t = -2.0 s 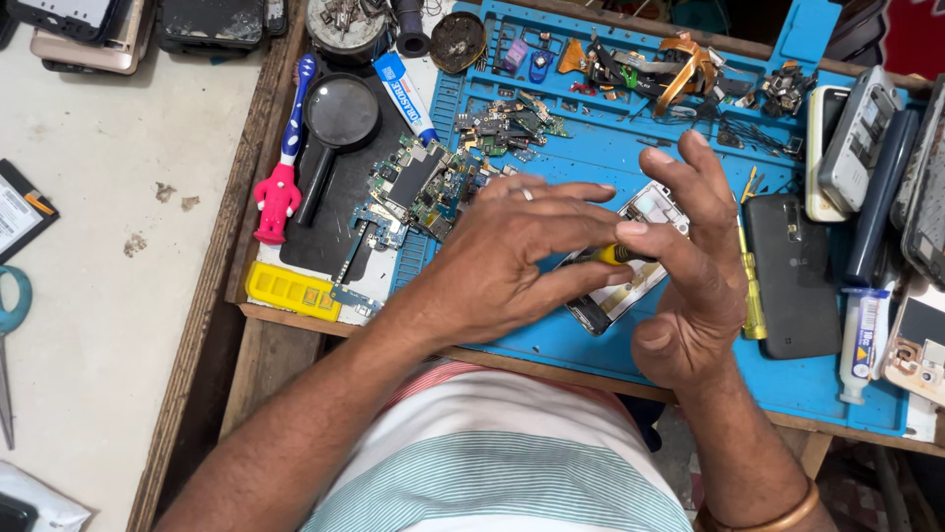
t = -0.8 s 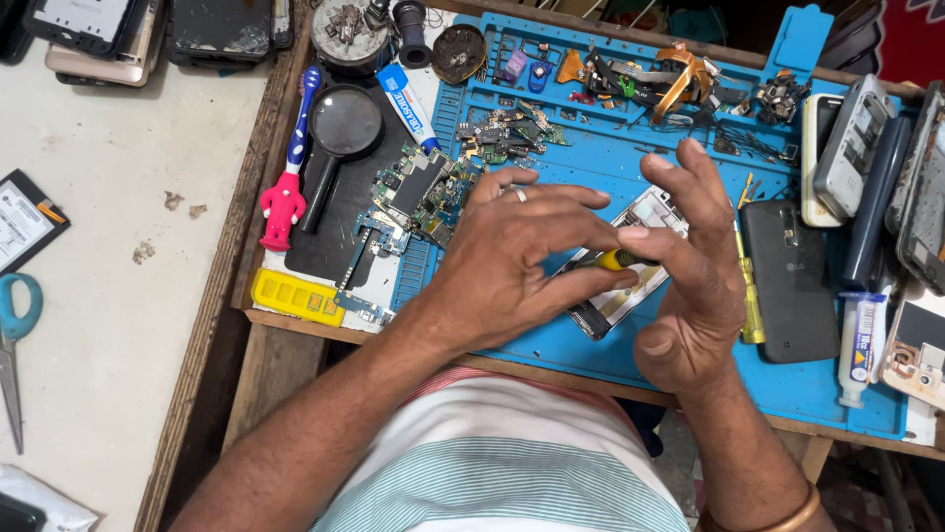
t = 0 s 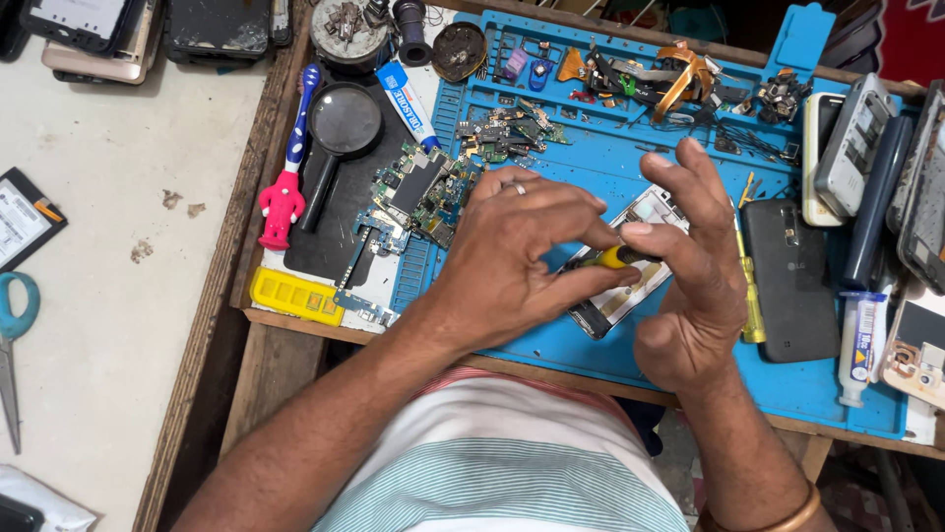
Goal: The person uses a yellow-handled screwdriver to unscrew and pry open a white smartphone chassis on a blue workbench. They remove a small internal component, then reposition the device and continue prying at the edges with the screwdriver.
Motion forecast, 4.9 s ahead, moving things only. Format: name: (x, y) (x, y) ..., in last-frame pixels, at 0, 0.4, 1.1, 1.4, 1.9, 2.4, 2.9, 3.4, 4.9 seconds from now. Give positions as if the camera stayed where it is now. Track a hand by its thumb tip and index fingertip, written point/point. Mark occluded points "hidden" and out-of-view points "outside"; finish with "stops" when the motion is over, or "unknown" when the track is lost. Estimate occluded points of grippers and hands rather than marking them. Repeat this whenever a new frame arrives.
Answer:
yellow and black screwdriver: (613, 257) (652, 231) (647, 230) (668, 229) (667, 231) (639, 248) (624, 264) (632, 263) (652, 281)
left hand: (628, 284)/(610, 247) (572, 327)/(530, 297) (586, 342)/(539, 275) (581, 336)/(540, 272) (585, 335)/(541, 274) (593, 307)/(582, 254) (652, 292)/(635, 254) (645, 294)/(613, 257) (662, 317)/(661, 294)
right hand: (639, 320)/(626, 229) (643, 233)/(693, 188) (626, 243)/(702, 174) (650, 242)/(726, 170) (646, 245)/(719, 172) (632, 292)/(670, 202) (655, 352)/(639, 246) (676, 354)/(656, 238) (727, 301)/(685, 271)

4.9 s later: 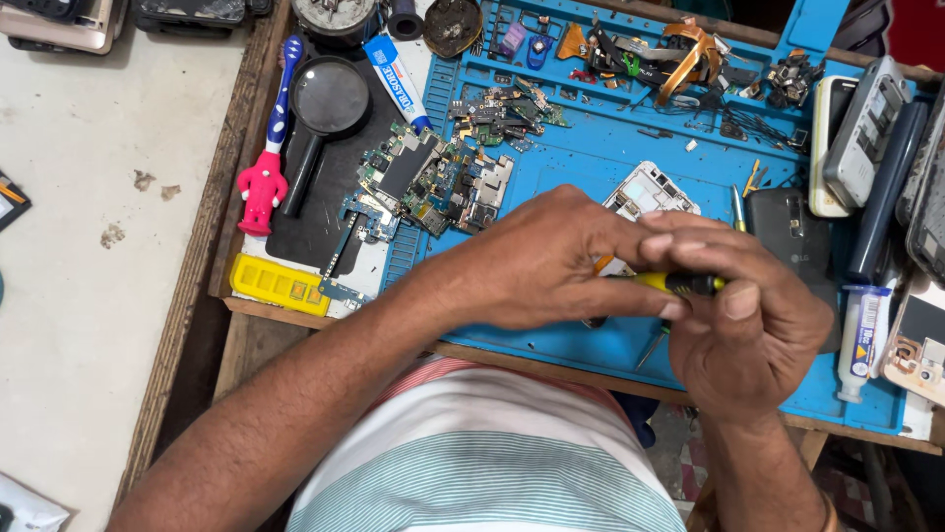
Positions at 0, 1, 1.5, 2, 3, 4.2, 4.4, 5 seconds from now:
yellow and black screwdriver: (654, 281) (675, 229) (670, 229) (671, 227) (639, 241) (638, 264) stops
left hand: (664, 319)/(662, 292) (566, 312)/(561, 270) (564, 307)/(560, 269) (565, 305)/(562, 268) (591, 280)/(588, 231) (662, 287)/(624, 259) (633, 296)/(629, 280) (649, 289)/(627, 254)
right hand: (735, 305)/(689, 271) (642, 233)/(730, 170) (637, 232)/(721, 179) (638, 233)/(722, 172) (603, 257)/(666, 190) (630, 356)/(657, 234) (634, 362)/(654, 233) (646, 350)/(655, 232)

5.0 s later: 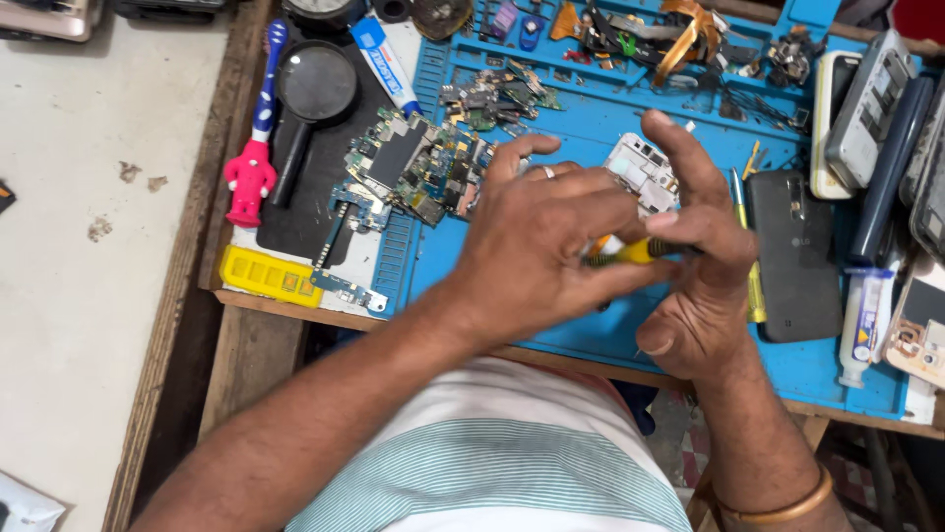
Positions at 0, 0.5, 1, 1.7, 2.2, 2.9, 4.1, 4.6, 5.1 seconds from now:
yellow and black screwdriver: (635, 253) (653, 272) (630, 257) (629, 256) (626, 256) (638, 254) (763, 219) (667, 295) (676, 253)
white smartphone chassis: (616, 220) (616, 220) (616, 220) (616, 220) (616, 220) (616, 220) (577, 188) (554, 254) (560, 314)
left hand: (653, 280)/(630, 243) (669, 296)/(667, 254) (650, 292)/(642, 250) (617, 286)/(630, 257) (641, 282)/(648, 244) (646, 270)/(625, 242) (577, 301)/(555, 249) (578, 357)/(630, 245) (591, 293)/(594, 263)
right hand: (649, 343)/(659, 220) (724, 293)/(677, 253) (702, 271)/(663, 252) (679, 257)/(646, 240) (674, 263)/(635, 247) (676, 261)/(655, 228) (729, 206)/(724, 182) (628, 309)/(623, 291) (640, 257)/(621, 233)

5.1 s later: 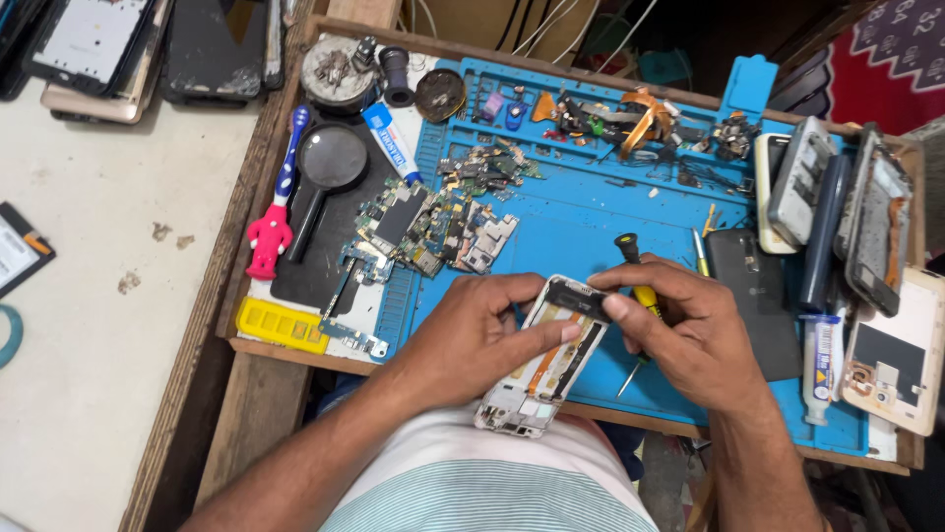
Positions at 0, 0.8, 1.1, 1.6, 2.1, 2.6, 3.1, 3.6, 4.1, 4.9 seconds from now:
yellow and black screwdriver: (645, 300) (636, 291) (643, 291) (639, 300) (661, 251) (676, 255) (701, 242) (678, 250) (655, 254) (628, 262)
white smartphone chassis: (548, 356) (535, 347) (529, 351) (533, 347) (540, 337) (544, 334) stops
left hand: (573, 335)/(575, 310) (562, 321)/(564, 291) (553, 313)/(572, 288) (558, 322)/(568, 293) (564, 339)/(544, 258) (564, 338)/(546, 269) stops
right hand: (615, 303)/(598, 284) (577, 309)/(586, 273) (574, 309)/(591, 273) (600, 297)/(597, 292) (651, 254)/(646, 211) (686, 252)/(726, 228) (707, 231)/(757, 187) (681, 243)/(728, 209) (661, 250)/(706, 212) (610, 268)/(660, 216)

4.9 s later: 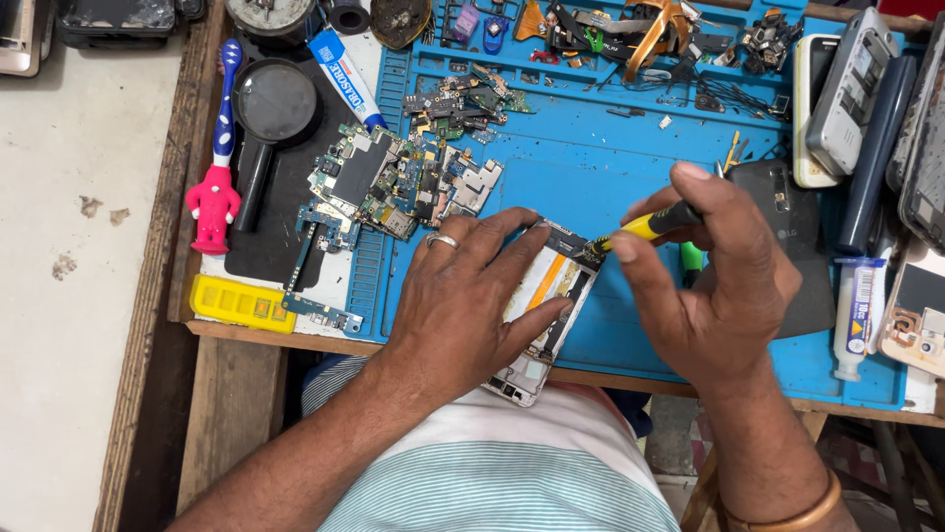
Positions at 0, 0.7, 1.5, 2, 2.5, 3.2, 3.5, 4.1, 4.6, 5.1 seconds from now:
yellow and black screwdriver: (642, 228) (646, 218) (640, 209) (643, 211) (664, 195) (636, 214) (624, 224) (643, 210) (663, 190) (666, 189)
right hand: (619, 233)/(688, 169) (626, 226)/(727, 181) (625, 225)/(713, 181) (629, 226)/(715, 181) (646, 212)/(719, 168) (625, 222)/(715, 187) (614, 233)/(698, 190) (629, 218)/(714, 177) (645, 209)/(741, 165) (650, 205)/(743, 159)

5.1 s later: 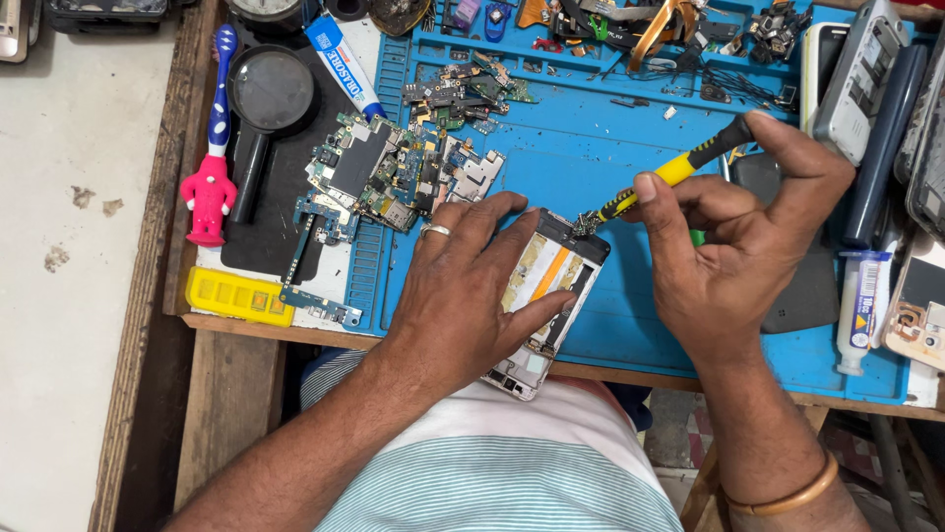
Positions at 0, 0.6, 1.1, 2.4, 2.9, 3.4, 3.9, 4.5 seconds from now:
yellow and black screwdriver: (672, 171) (626, 210) (647, 193) (646, 193) (628, 206) (611, 215) (640, 199) (643, 202)
left hand: (563, 304)/(530, 216) (564, 304)/(529, 215) (564, 304)/(530, 216) (563, 302)/(532, 215) (563, 302)/(523, 214) (558, 303)/(520, 228) stops
right hand: (655, 189)/(754, 140) (616, 224)/(699, 183) (638, 202)/(726, 166) (637, 202)/(728, 167) (607, 220)/(716, 174) (610, 230)/(689, 187) (621, 214)/(725, 170) (617, 215)/(728, 179)

